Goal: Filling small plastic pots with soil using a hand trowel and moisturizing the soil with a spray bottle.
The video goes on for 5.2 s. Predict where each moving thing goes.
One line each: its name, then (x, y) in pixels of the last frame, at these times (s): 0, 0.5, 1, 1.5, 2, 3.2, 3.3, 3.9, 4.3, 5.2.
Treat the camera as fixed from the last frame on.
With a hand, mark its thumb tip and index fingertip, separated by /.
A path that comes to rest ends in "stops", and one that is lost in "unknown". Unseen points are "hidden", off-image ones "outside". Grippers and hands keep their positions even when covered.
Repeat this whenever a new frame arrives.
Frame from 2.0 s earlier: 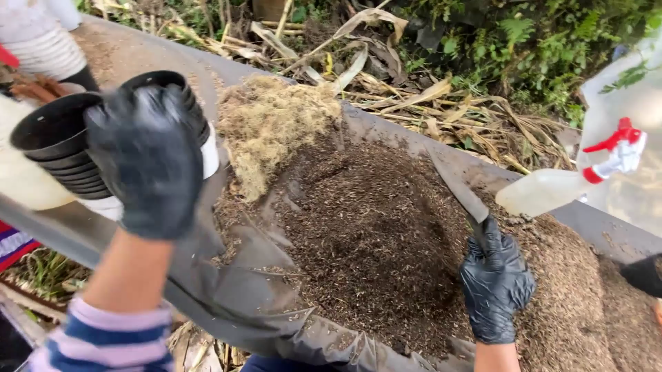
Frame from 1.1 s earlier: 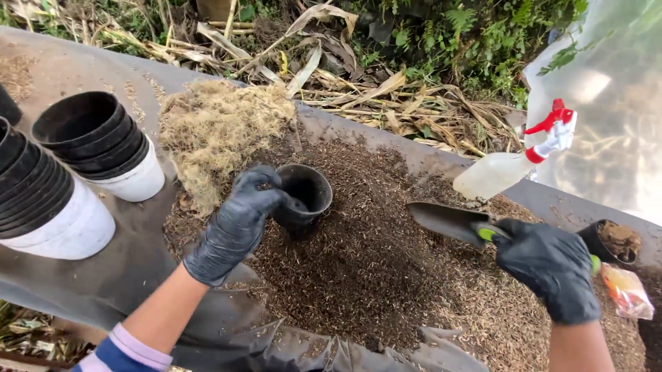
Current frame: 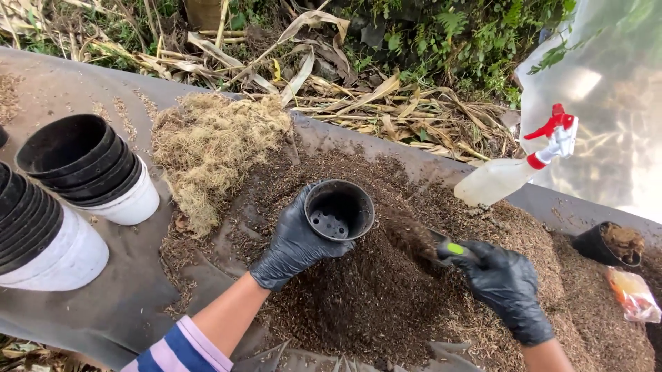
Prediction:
hand trowel with green and grey handle: (437, 248) (440, 188) (385, 169) (401, 207) (392, 184) (404, 198) (403, 195) (376, 174) (398, 177) (367, 179)
left hand: (351, 243)/(330, 186) (354, 239)/(328, 184) (349, 240)/(326, 181) (349, 246)/(332, 182) (350, 241)/(348, 187) (356, 247)/(342, 183) (356, 247)/(344, 183) (352, 246)/(343, 183) (352, 247)/(344, 183) (345, 243)/(352, 188)
right hand: (463, 252)/(460, 243) (482, 187)/(476, 183) (448, 165)/(447, 156) (469, 211)/(432, 200) (450, 172)/(444, 167) (475, 198)/(429, 183) (477, 196)/(427, 180) (449, 156)/(400, 149) (460, 161)/(441, 159) (495, 135)/(504, 192)

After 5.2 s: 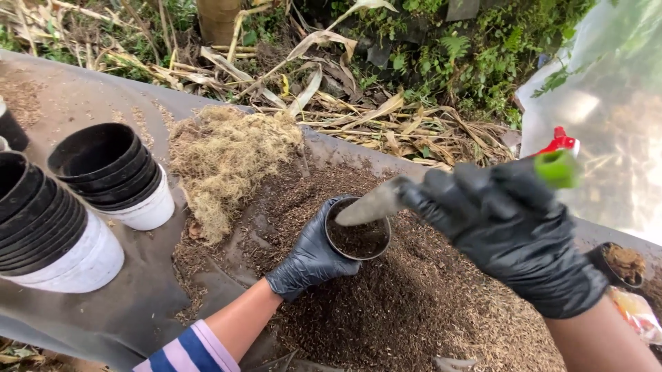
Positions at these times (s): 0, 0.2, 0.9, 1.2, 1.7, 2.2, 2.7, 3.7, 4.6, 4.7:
hand trowel with green and grey handle: (393, 196) (399, 201) (405, 208) (395, 205) (422, 198) (435, 258) (420, 277) (420, 277) (420, 277) (427, 273)
left hand: (356, 257)/(363, 203) (336, 228)/(367, 204) (347, 254)/(363, 205) (344, 241)/(365, 206) (349, 242)/(363, 204) (363, 259)/(347, 198) (361, 270)/(351, 199) (364, 270)/(355, 201) stops
right hand: (507, 159)/(516, 212) (431, 189)/(465, 179) (477, 208)/(431, 189) (435, 197)/(425, 185) (505, 189)/(438, 181) (467, 279)/(477, 281) (319, 194)/(319, 185) (327, 124)/(331, 113) (351, 227)/(378, 193) (351, 224)/(377, 188)

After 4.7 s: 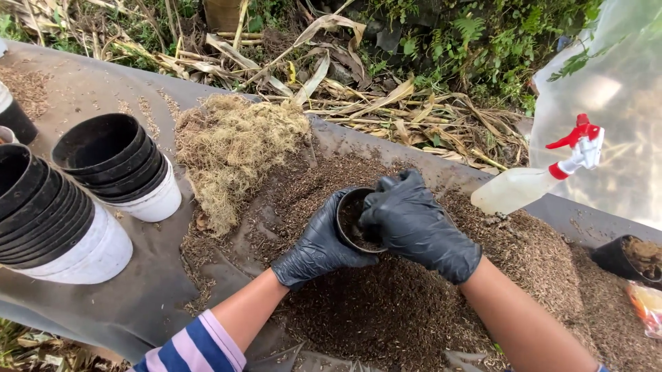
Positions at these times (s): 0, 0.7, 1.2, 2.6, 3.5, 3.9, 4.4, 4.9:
small black plastic pot: (357, 220) (319, 178) (321, 183) (304, 170) (295, 166) stops
hand trowel with green and grey handle: (439, 265) (457, 255) (427, 171) (441, 189) (396, 163) (391, 171) (423, 190) (434, 234)
small tuft of dry moss: hidden (323, 185) (324, 188) (307, 175) (300, 170) stops
left hand: (379, 259)/(368, 190) (340, 207)/(311, 157) (331, 221)/(304, 162) (330, 203)/(291, 155) (320, 196)/(284, 144) (318, 200)/(284, 149) (323, 198)/(290, 154) (325, 196)/(287, 150)
right hand: (360, 214)/(387, 177) (476, 288)/(479, 295) (438, 188)/(437, 175) (444, 219)/(446, 211) (411, 178)/(411, 163) (408, 183)/(404, 175) (443, 202)/(443, 197) (456, 250)/(450, 240)

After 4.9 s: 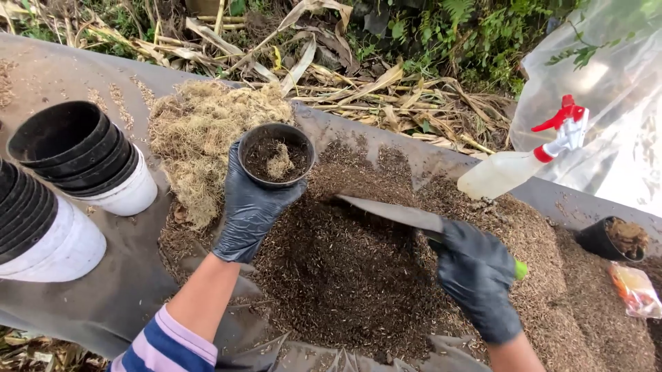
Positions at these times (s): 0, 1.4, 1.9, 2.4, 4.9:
small black plastic pot: (276, 155) (268, 152) (260, 148) (268, 150) (237, 140)
hand trowel with green and grey handle: (419, 220) (420, 254) (326, 315) (475, 273) (371, 230)
small tuft of dry moss: (279, 162) (274, 160) (265, 156) (273, 158) (244, 147)
left hand: (306, 183)/(265, 136) (300, 175)/(256, 134) (292, 171)/(245, 132) (298, 172)/(258, 131) (274, 161)/(217, 123)
right hand: (442, 235)/(436, 226) (438, 265)/(443, 253) (342, 325)/(371, 326) (466, 255)/(460, 258) (372, 280)/(392, 238)

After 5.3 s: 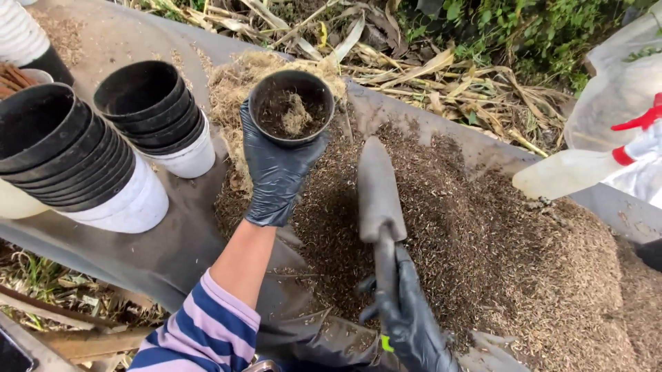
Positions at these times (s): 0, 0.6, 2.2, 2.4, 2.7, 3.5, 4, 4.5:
small black plastic pot: (292, 107) (309, 116) (314, 114) (323, 122) (337, 128) (336, 127) (326, 122) (331, 126)
hand trowel with green and grey handle: (383, 220) (358, 219) (369, 253) (423, 227) (491, 264) (444, 269) (406, 297) (445, 219)
small tuft of dry moss: (296, 116) (311, 123) (317, 123) (326, 128) (339, 136) (340, 134) (331, 130) (334, 133)
left hand: (325, 133)/(274, 89) (317, 131)/(294, 93) (343, 142)/(296, 92) (345, 150)/(305, 101) (359, 151)/(322, 105) (361, 150)/(323, 107) (352, 147)/(313, 104) (355, 151)/(315, 105)
right hand: (375, 286)/(394, 244) (384, 272)/(367, 270) (395, 301)/(402, 264) (457, 287)/(443, 255) (528, 306)/(519, 279) (489, 266)/(480, 253) (456, 302)/(439, 295) (478, 244)/(469, 234)

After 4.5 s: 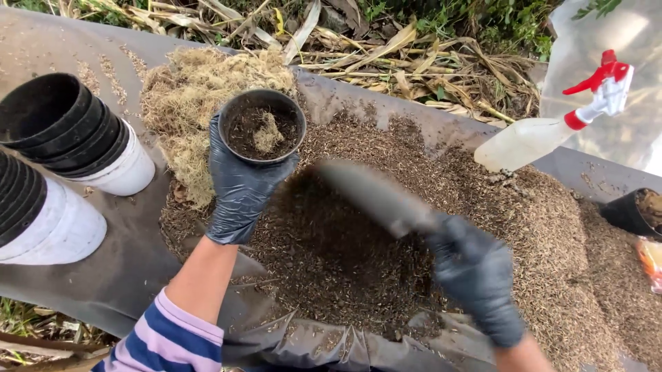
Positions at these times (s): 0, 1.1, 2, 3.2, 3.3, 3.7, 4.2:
hand trowel with green and grey handle: (398, 210) (466, 215) (426, 219) (403, 112) (384, 117) (350, 127) (395, 113)
right hand: (433, 233)/(423, 223) (468, 260)/(460, 255) (460, 246)/(458, 219) (418, 125)/(421, 120) (402, 121)/(404, 117) (361, 136)/(358, 126) (410, 124)/(407, 112)

